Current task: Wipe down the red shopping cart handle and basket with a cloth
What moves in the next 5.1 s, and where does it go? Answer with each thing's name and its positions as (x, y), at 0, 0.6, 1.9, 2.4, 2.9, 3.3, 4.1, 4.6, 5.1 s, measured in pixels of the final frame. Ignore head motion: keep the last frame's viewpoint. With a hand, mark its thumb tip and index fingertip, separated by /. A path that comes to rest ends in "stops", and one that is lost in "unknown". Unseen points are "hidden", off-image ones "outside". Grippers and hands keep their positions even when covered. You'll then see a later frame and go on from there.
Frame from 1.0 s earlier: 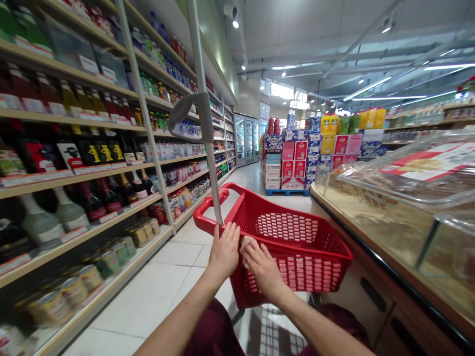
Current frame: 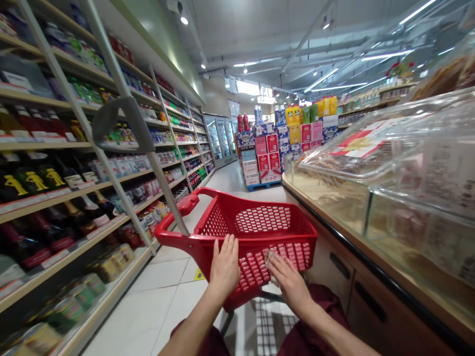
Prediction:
small whitish cloth: (269, 258) (289, 244) (305, 256) (277, 260) (274, 269) (279, 264) (244, 268) (201, 240) (186, 268)
left hand: (238, 261)/(238, 238) (244, 259)/(244, 238) (241, 265)/(240, 240) (271, 271)/(272, 271) unknown
right hand: (277, 273)/(266, 262) (299, 261)/(286, 247) (315, 269)/(302, 250) (284, 253)/(276, 243) (280, 273)/(270, 261) (280, 268)/(272, 270) (242, 277)/(236, 277) (208, 268)/(201, 267) (183, 275)/(180, 275)

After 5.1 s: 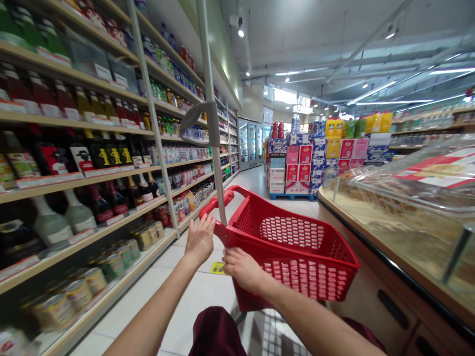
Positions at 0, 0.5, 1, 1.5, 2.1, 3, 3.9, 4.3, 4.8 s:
red shopping cart: (282, 249) (278, 248) (274, 249) (277, 250) (275, 252) (268, 244) (260, 245) (268, 247) (263, 243)
small whitish cloth: (226, 256) (284, 246) (327, 247) (353, 254) (336, 250) (249, 153) (289, 230) (289, 226) hidden
left hand: (207, 237)/(216, 219) (237, 244)/(243, 227) (241, 248)/(246, 228) (242, 251)/(247, 229) (243, 255)/(246, 232) (233, 251)/(236, 237) (281, 259)/(273, 230) (276, 244)/(268, 221) (288, 221)/(287, 210)
right hand: (224, 262)/(220, 261) (287, 246)/(278, 241) (330, 261)/(315, 248) (347, 258)/(336, 246) (340, 266)/(329, 249) (251, 188)/(237, 175) (298, 239)/(283, 229) (299, 237)/(283, 224) (296, 227)/(291, 205)

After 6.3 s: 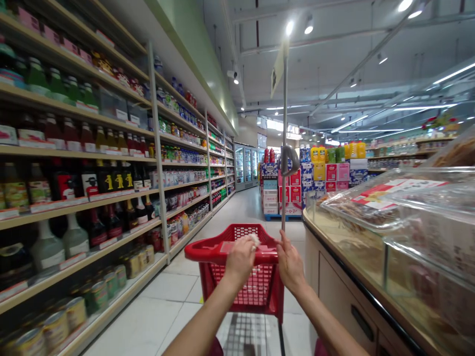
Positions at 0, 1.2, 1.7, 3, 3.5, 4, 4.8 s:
small whitish cloth: (253, 240) (245, 246) (223, 246) (273, 247) (271, 247) (272, 246) (238, 241)
left hand: (256, 249)/(261, 247) (240, 255)/(247, 250) (221, 253)/(227, 247) (278, 257)/(282, 250) (277, 258)/(282, 252) (278, 258)/(283, 252) (245, 250)/(249, 243)
right hand: (280, 246)/(280, 231) (279, 255)/(275, 250) (283, 259)/(278, 252) (288, 256)/(287, 237) (288, 257)/(287, 239) (285, 258)/(282, 240) (285, 259)/(282, 243)

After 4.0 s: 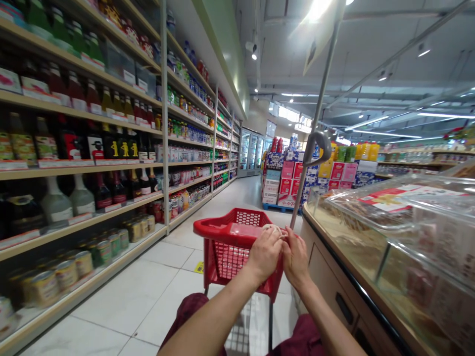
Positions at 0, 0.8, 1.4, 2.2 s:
small whitish cloth: (273, 230) (241, 222) (253, 229) (219, 223)
left hand: (278, 242)/(284, 238) (246, 231)/(251, 225) (249, 239)/(257, 232) (224, 231)/(230, 223)

